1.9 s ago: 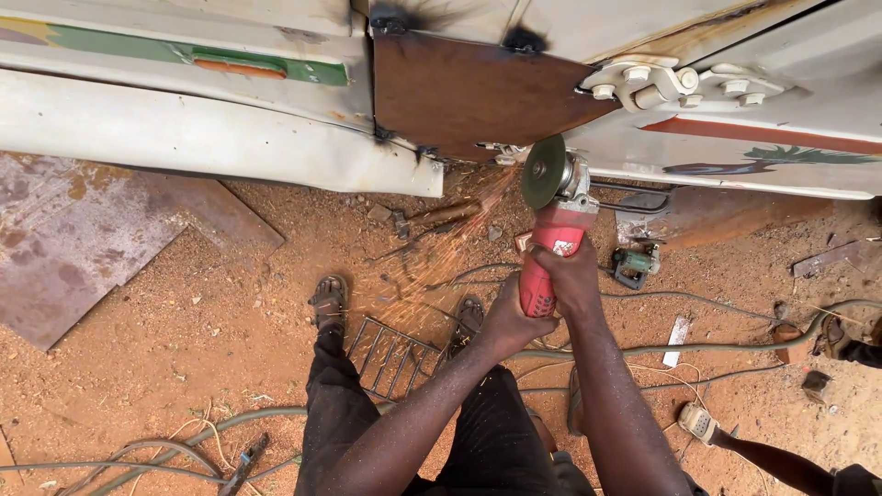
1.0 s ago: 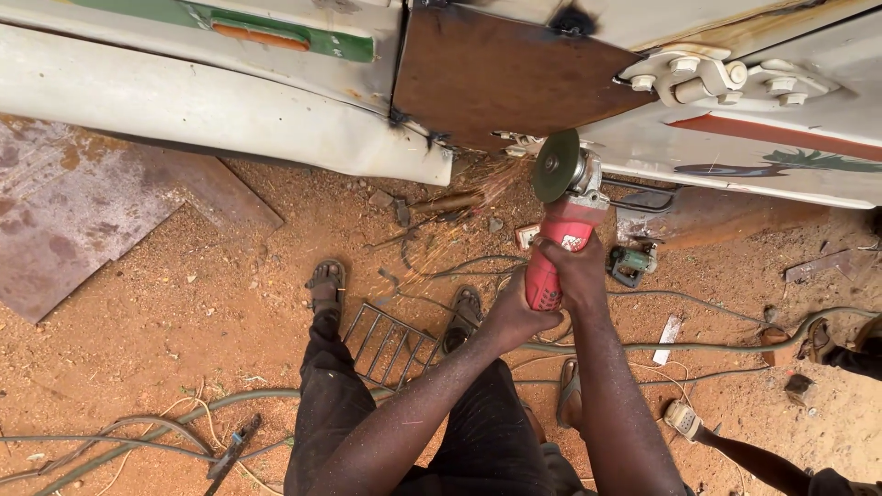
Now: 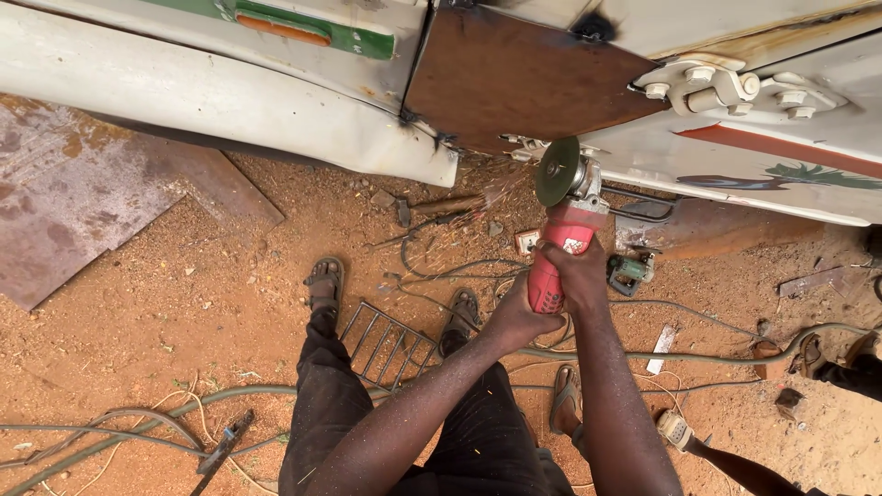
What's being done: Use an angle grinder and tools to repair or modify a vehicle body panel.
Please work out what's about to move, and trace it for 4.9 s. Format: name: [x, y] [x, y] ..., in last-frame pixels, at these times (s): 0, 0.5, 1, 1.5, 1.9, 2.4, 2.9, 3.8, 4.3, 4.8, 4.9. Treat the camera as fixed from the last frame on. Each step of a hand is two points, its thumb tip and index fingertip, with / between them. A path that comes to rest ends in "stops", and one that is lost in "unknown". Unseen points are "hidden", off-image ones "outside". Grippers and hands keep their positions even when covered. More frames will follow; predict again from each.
red angle grinder: [568, 231] [566, 230] [565, 229] [570, 255] [558, 278] [545, 303] [551, 271] [526, 278] [485, 277] [471, 277] [467, 272]
open-ended steel wrench: [394, 240] [394, 240] [394, 240] [394, 240] [394, 240] [394, 240] [394, 240] [394, 240] [394, 240] [401, 182] [428, 181]
left hand: [561, 323]/[549, 273] [561, 323]/[547, 279] [564, 322]/[550, 277] [571, 348]/[544, 302] [508, 299]/[498, 256] [562, 122]/[605, 98] [629, 125]/[666, 100] [483, 214]/[491, 194] [371, 201]/[369, 187] [381, 186]/[375, 183] [404, 192]/[404, 188]
right hand: [544, 245]/[554, 231] [542, 245]/[552, 230] [541, 243]/[552, 229] [548, 270]/[557, 254] [548, 283]/[548, 274] [537, 307]/[538, 293] [544, 276]/[543, 261] [525, 277]/[517, 268] [485, 277]/[478, 275] [470, 276]/[462, 276] [466, 270]/[459, 269]

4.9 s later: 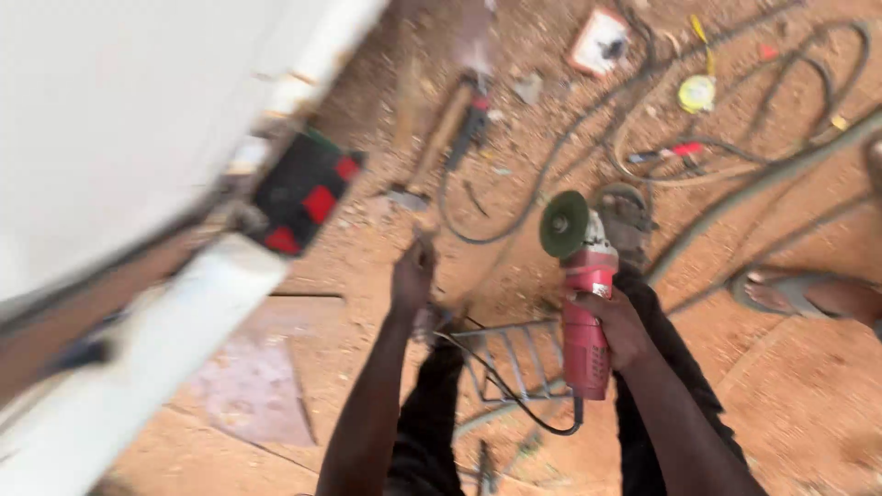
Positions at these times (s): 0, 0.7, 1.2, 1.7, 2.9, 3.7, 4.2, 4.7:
red angle grinder: [587, 291] [608, 303] [606, 319] [594, 340] [305, 400] [293, 406] [387, 370] [542, 402]
left hand: [433, 250]/[433, 243] outside outside outside outside outside outside unknown
right hand: [577, 299]/[575, 291] [599, 312]/[594, 295] [597, 328]/[591, 308] [580, 351]/[577, 326] [334, 457]/[331, 350] [322, 465]/[322, 359] [408, 433]/[413, 337] [521, 424]/[527, 368]

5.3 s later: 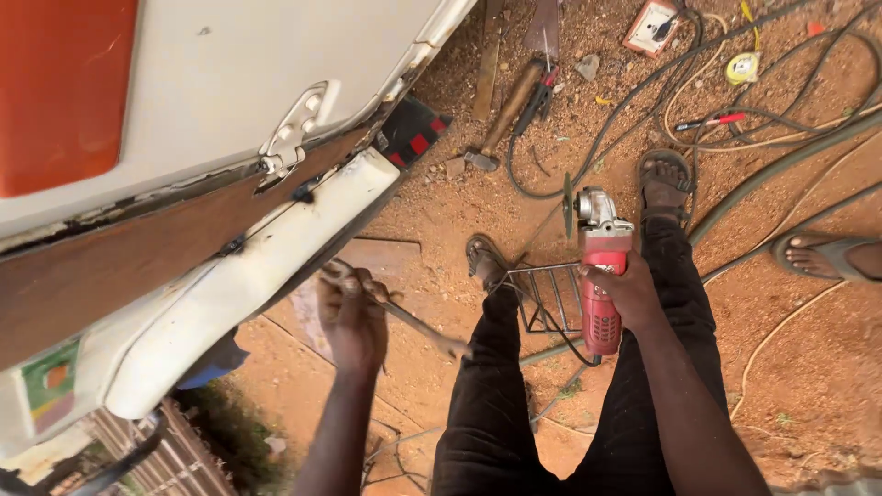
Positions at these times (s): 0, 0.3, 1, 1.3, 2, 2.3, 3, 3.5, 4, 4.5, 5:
red angle grinder: [604, 265] [599, 260] [593, 268] [605, 264] [604, 262] [605, 262] [633, 252] [682, 252] [698, 260] [662, 254] [642, 255]
open-ended steel wrench: [397, 311] [448, 366] [366, 183] [360, 171] [359, 182] [360, 188] [375, 202] [374, 192] [378, 195] [384, 203] [456, 149]
left hand: [354, 280]/[346, 270] [422, 320]/[439, 325] [333, 150]/[347, 151] [328, 148]/[345, 149] [327, 158]/[344, 159] [329, 165]/[344, 164] [343, 178]/[355, 176] [343, 177]/[351, 170] [345, 183]/[354, 176] [359, 188]/[374, 186] [482, 153]/[484, 134]
right hand: [586, 273]/[595, 253] [584, 268]/[592, 251] [583, 272]/[586, 257] [594, 269]/[596, 256] [593, 271]/[595, 257] [595, 271]/[597, 258] [623, 259]/[621, 249] [678, 274]/[681, 258] [692, 282]/[688, 259] [653, 265]/[655, 254] [632, 259]/[632, 254]

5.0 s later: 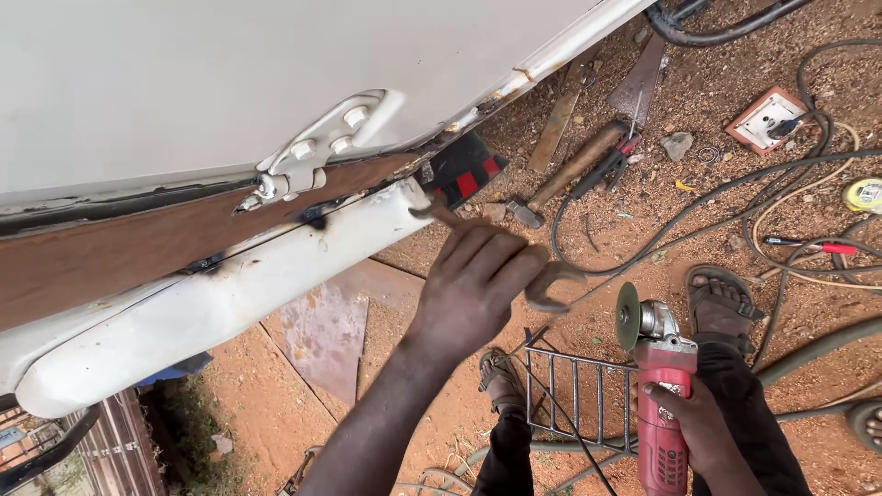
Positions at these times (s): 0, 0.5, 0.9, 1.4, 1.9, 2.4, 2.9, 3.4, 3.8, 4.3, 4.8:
open-ended steel wrench: [496, 252] [540, 132] [476, 180] [505, 154] [499, 119] [491, 134] [482, 130] [456, 114] [451, 102] stops
left hand: [527, 267]/[539, 249] [538, 146]/[548, 125] [485, 195]/[502, 170] [565, 169]/[532, 137] [566, 109]/[533, 102] [520, 132]/[524, 118] [512, 135]/[511, 119] [486, 122]/[488, 99] [473, 103]/[473, 91] [474, 117]/[478, 110] [473, 112]/[477, 101]
right hand: [651, 389]/[652, 378] [652, 393]/[650, 381] [657, 394]/[652, 381] [663, 385]/[655, 372] [653, 383]/[651, 371] [657, 384]/[650, 372] [660, 386]/[654, 373] [663, 380]/[656, 367] [666, 380]/[659, 367] [661, 380]/[654, 368] [656, 382]/[651, 370]

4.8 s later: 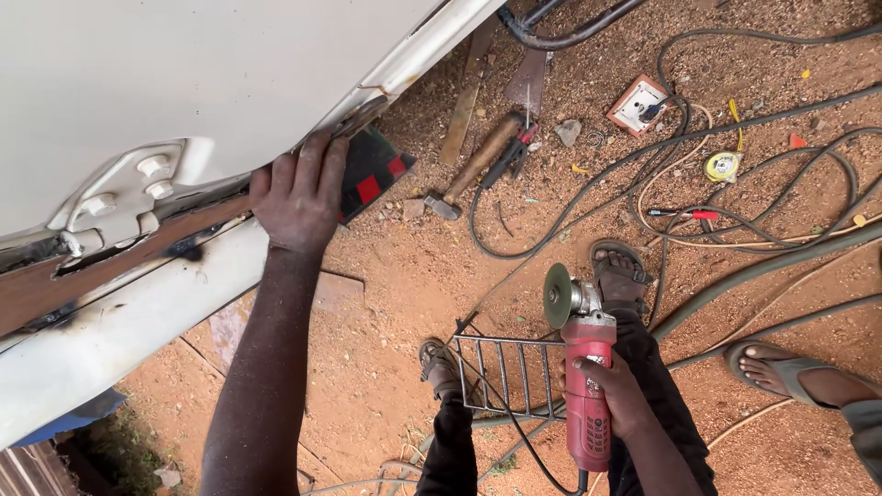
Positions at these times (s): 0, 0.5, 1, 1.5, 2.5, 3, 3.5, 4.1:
red angle grinder: [587, 360] [590, 359] [586, 359] [546, 364] [374, 301] [370, 300] [368, 299] [363, 300]
open-ended steel wrench: [331, 135] [323, 140] [332, 141] [325, 190] stops
left hand: [332, 148]/[334, 136] [328, 166]/[328, 140] [369, 190]/[352, 155] [552, 476]/[536, 401] [445, 371]/[432, 340] [443, 372]/[434, 344] [440, 373]/[432, 346] [434, 375]/[424, 347]
right hand: [578, 363]/[576, 352] [579, 362]/[576, 350] [577, 364]/[574, 351] [539, 376]/[541, 355] [349, 331]/[369, 271] [346, 330]/[365, 273] [344, 330]/[365, 273] [339, 332]/[362, 274]

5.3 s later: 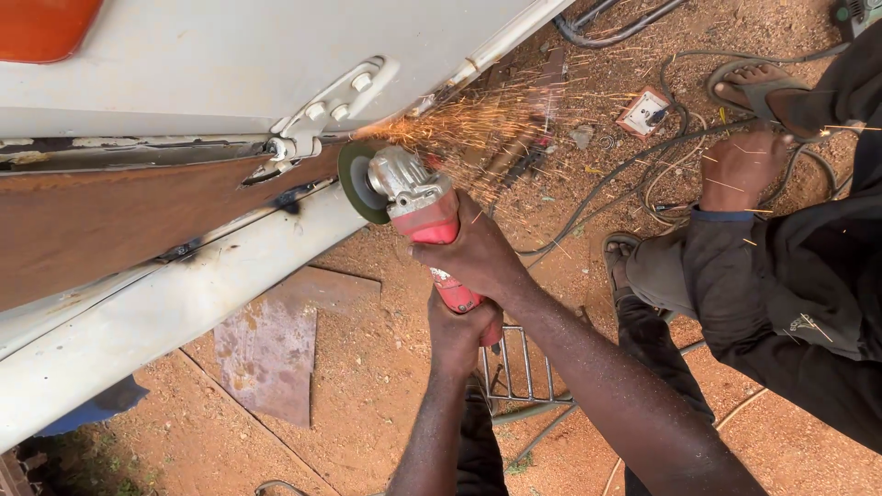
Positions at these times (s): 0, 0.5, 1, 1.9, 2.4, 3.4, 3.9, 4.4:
left hand: [493, 301]/[478, 281] [494, 307]/[475, 281] [497, 307]/[477, 283] [494, 307]/[473, 281] [491, 305]/[464, 276] stops

